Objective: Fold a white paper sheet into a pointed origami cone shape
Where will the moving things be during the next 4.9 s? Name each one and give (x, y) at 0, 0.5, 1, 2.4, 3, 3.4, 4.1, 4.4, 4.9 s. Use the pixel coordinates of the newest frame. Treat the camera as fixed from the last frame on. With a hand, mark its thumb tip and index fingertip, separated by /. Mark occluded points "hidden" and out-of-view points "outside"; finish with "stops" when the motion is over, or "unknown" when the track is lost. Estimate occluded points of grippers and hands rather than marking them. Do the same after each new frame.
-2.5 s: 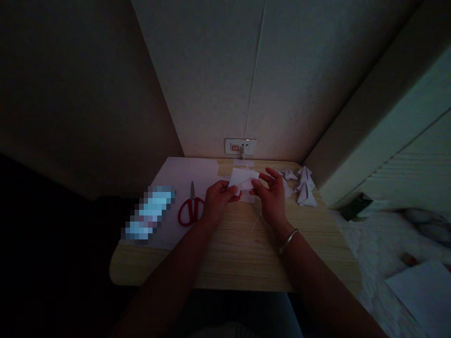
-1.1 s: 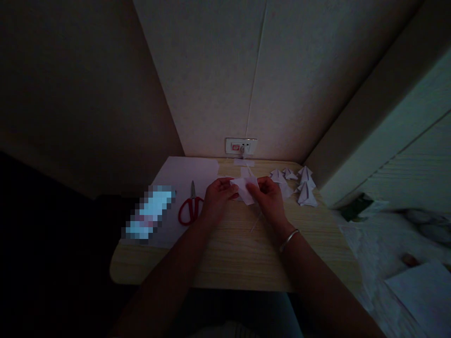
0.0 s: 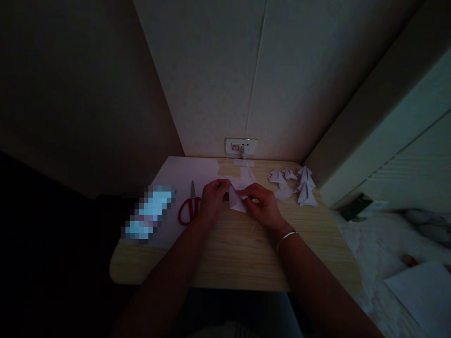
white folded origami paper: (235, 199) (232, 201) (236, 203) (237, 208) (237, 209) (234, 205) stops
left hand: (232, 180)/(232, 184) (228, 181)/(229, 186) (238, 187)/(238, 187) (240, 190)/(239, 191) (241, 190)/(241, 193) (234, 185)/(235, 187) (234, 185)/(233, 187) stops
right hand: (245, 198)/(235, 194) (240, 198)/(234, 194) (240, 194)/(241, 198) (240, 194)/(243, 200) (239, 194)/(243, 198) (236, 197)/(241, 205) stops

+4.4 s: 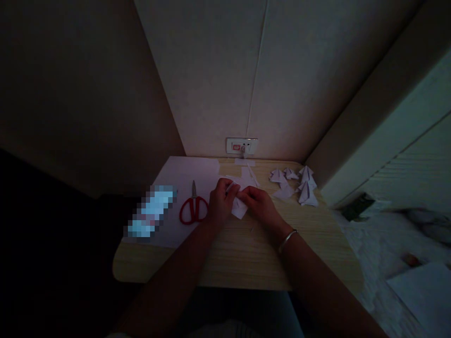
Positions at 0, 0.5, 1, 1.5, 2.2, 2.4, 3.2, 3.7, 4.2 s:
white folded origami paper: (239, 206) (238, 203) (235, 199) (236, 195) (237, 196) (237, 191) (232, 187) (242, 185) (242, 186)
left hand: (237, 186)/(232, 186) (237, 186)/(231, 185) (229, 180)/(225, 182) (231, 180)/(228, 183) (236, 185)/(234, 188) (236, 185)/(234, 185) (230, 179)/(224, 180) (242, 190)/(238, 186) (244, 189)/(244, 191)
right hand: (238, 194)/(243, 201) (238, 195)/(244, 202) (239, 196)/(243, 203) (241, 193)/(243, 199) (238, 194)/(241, 198) (241, 191)/(244, 195) (240, 189)/(248, 189) (251, 184)/(250, 181) (248, 186)/(251, 186)

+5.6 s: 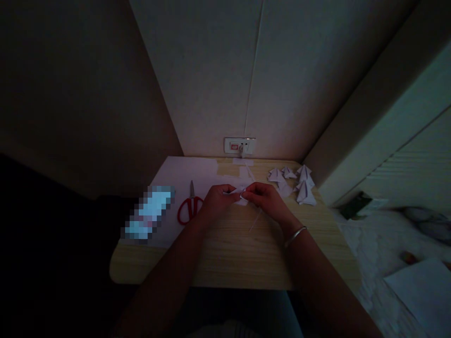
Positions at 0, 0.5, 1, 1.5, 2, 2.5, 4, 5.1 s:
white folded origami paper: (240, 192) (243, 180) (232, 178) (235, 178) (242, 177) (242, 178) (236, 177) (239, 180)
left hand: (241, 195)/(239, 197) (239, 186)/(230, 177) (235, 183)/(232, 184) (237, 185)/(236, 189) (244, 191)/(244, 187) (244, 192)/(239, 173) (232, 180)/(226, 172) (230, 179)/(231, 180)
right hand: (242, 194)/(246, 196) (252, 180)/(255, 186) (239, 188)/(241, 193) (241, 190)/(241, 190) (244, 187)/(246, 190) (247, 184)/(247, 188) (239, 191)/(237, 192) (238, 196)/(238, 191)

